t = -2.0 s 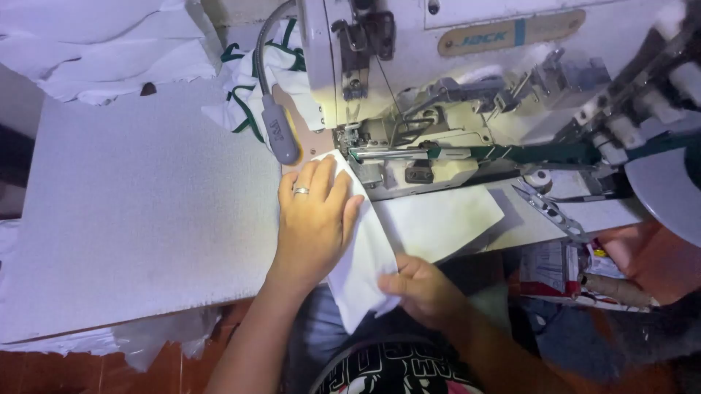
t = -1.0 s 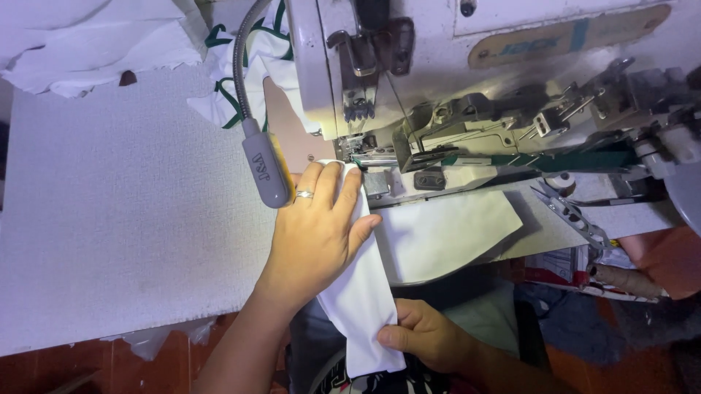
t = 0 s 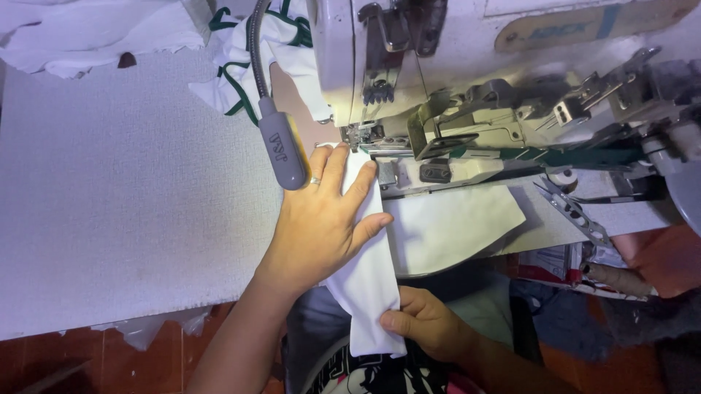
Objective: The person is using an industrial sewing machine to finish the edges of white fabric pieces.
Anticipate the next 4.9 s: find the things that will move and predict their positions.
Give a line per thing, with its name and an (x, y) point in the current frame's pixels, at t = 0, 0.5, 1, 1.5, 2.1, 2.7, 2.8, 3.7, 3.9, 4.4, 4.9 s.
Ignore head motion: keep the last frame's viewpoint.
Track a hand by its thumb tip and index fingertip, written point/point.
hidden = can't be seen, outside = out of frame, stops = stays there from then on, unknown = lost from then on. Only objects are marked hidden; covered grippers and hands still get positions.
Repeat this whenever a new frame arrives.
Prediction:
white fabric piece: (367, 257) (360, 262) (344, 241) (336, 194) (327, 171) (324, 174) (326, 175) (324, 179) (325, 181) (323, 192) (331, 189)
left hand: (393, 216)/(369, 164) (381, 211)/(358, 169) (329, 162)/(336, 137) (306, 116)/(322, 92) (336, 250)/(359, 216) (342, 250)/(359, 213) (345, 251)/(362, 214) (318, 251)/(344, 242) (314, 254)/(340, 244) (357, 246)/(342, 215) (369, 250)/(341, 208)
right hand: (385, 320)/(372, 314) (381, 322)/(374, 327) (379, 308)/(363, 301) (363, 240)/(350, 233) (363, 245)/(358, 249) (384, 254)/(388, 235) (381, 250)/(366, 239) (390, 249)/(377, 231) (385, 262)/(374, 257) (379, 291)/(370, 286) (383, 292)/(377, 289)

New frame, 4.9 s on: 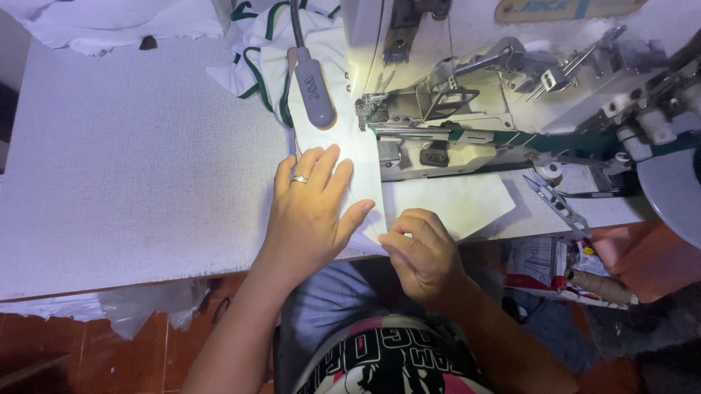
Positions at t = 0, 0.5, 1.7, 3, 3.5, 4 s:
white fabric piece: (345, 140) (344, 139) (332, 88) (308, 75) stops
white fabric piece: (451, 202) (451, 202) (451, 202) (451, 202) (376, 221) (399, 230)
left hand: (376, 200)/(350, 167) (375, 204)/(349, 165) (341, 107)/(326, 68) (247, 140)/(252, 155) (313, 210)/(314, 196) (341, 257)/(351, 260)
right hand: (385, 243)/(380, 240) (385, 245)/(380, 241) (369, 161)/(381, 150) (405, 219)/(406, 208) (400, 221)/(402, 216) (425, 202)/(422, 181)

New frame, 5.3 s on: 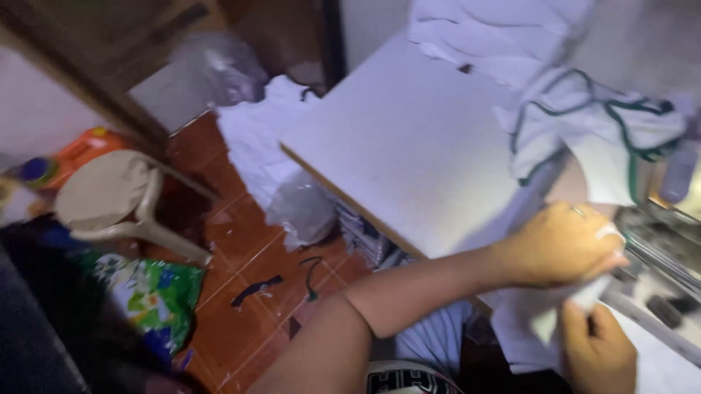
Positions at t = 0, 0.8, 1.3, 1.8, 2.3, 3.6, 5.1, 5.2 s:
white fabric piece: (553, 312) (547, 320) (574, 310) (588, 307) (586, 306) (586, 303) (624, 229) (632, 225)
left hand: (624, 264)/(600, 249) (608, 281)/(601, 248) (645, 275)/(647, 242) (653, 279)/(652, 245) (648, 293)/(649, 250) (653, 287)/(653, 246) (562, 290)/(621, 278) (576, 273)/(629, 272)
right hand: (570, 306)/(570, 330) (548, 342)/(538, 315) (536, 354)/(520, 330) (544, 355)/(526, 334) (547, 350)/(526, 334) (539, 352)/(520, 338) (569, 312)/(568, 328) (577, 309)/(559, 319)

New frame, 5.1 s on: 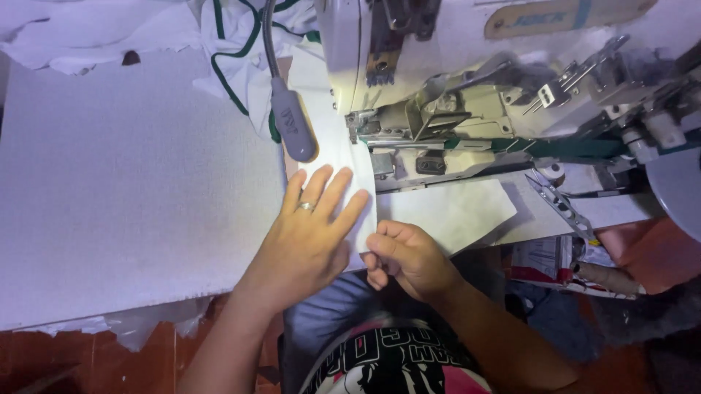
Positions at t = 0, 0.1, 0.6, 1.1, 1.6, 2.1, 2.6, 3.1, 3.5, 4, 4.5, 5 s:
white fabric piece: (334, 153) (335, 145) (337, 146) (348, 154) (336, 121) (317, 85) (312, 82) stops
white fabric piece: (449, 213) (449, 213) (449, 213) (449, 213) (449, 213) (449, 213) (449, 213) (379, 230) (399, 225) (414, 230) (533, 280) (425, 247)
left hand: (342, 240)/(363, 198) (340, 216)/(366, 185) (351, 228)/(370, 187) (370, 201)/(339, 153) (351, 151)/(324, 92) (331, 115)/(302, 60) (306, 219)/(299, 218) (300, 223)/(302, 228) (338, 243)/(344, 247) (350, 256)/(360, 240) (477, 251)/(469, 186) (301, 208)/(315, 209)
right hand: (369, 241)/(378, 253) (371, 233)/(368, 251) (382, 225)/(373, 217) (382, 232)/(377, 226) (371, 175)/(385, 183) (363, 234)/(367, 218) (357, 240)/(360, 227) (355, 241)/(359, 229) (334, 255)/(344, 236) (492, 202)/(482, 187) (579, 229)/(564, 213) (545, 271)/(546, 264)

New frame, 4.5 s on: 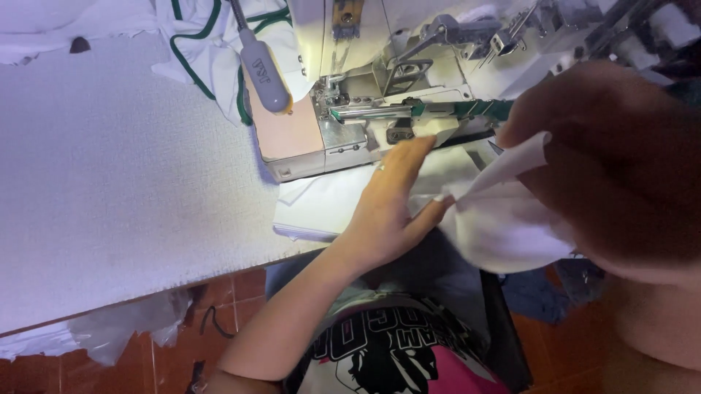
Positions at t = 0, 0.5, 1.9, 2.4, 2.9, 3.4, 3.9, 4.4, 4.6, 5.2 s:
white fabric piece: (498, 213) (401, 203) (348, 211) (339, 183) (339, 204) (339, 204) (341, 206) (332, 192) (325, 177) (305, 142)
left hand: (448, 197)/(435, 137) (278, 173)/(291, 175) (344, 142)/(328, 112) (350, 135)/(336, 108) (349, 137)/(332, 107) (361, 158)/(339, 113) (361, 148)/(337, 106) (314, 124)/(313, 110) (297, 107)/(298, 94) (269, 38)/(276, 26)
right hand: (532, 154)/(519, 141) (510, 220)/(511, 214) (380, 255)/(381, 257) (352, 193)/(369, 205) (356, 237)/(339, 227) (356, 232)/(335, 221) (352, 236)/(336, 222) (354, 243)/(340, 240) (350, 225)/(336, 224) (331, 178)/(318, 167)

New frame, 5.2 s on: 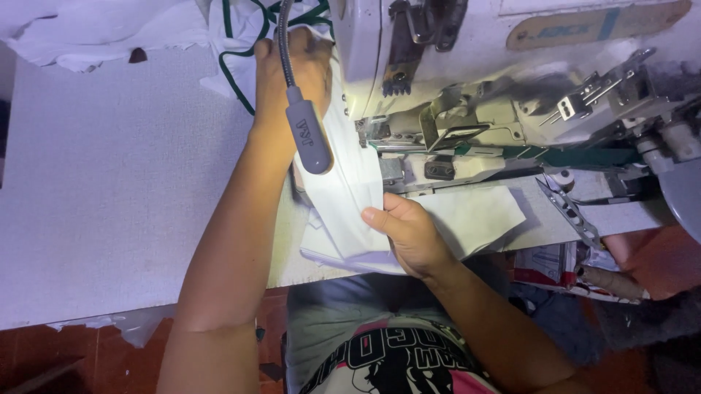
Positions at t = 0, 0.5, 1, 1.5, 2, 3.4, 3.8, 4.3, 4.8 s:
white fabric piece: (342, 170) (343, 146) (342, 139) (351, 149) (340, 129) (326, 84) (326, 84) (313, 99) (300, 99)
bunch of green-trimmed white fabric: (252, 38) (252, 38) (252, 38) (252, 38) (252, 38) (265, 37) (266, 33) (277, 22) (268, 45)
left hand: (316, 65)/(325, 53) (355, 219)/(376, 188) (383, 212)/(386, 185) (383, 206)/(356, 151) (360, 158)/(328, 117) (322, 46)/(305, 13) (231, 33)/(234, 47) (283, 78)/(277, 66) (260, 150)/(256, 155)
right hand: (365, 213)/(353, 197) (376, 223)/(379, 247) (396, 227)/(387, 219) (397, 234)/(390, 228) (384, 178)/(395, 184) (403, 231)/(404, 218) (400, 230)/(401, 219) (400, 228)/(399, 219) (402, 232)/(406, 221)

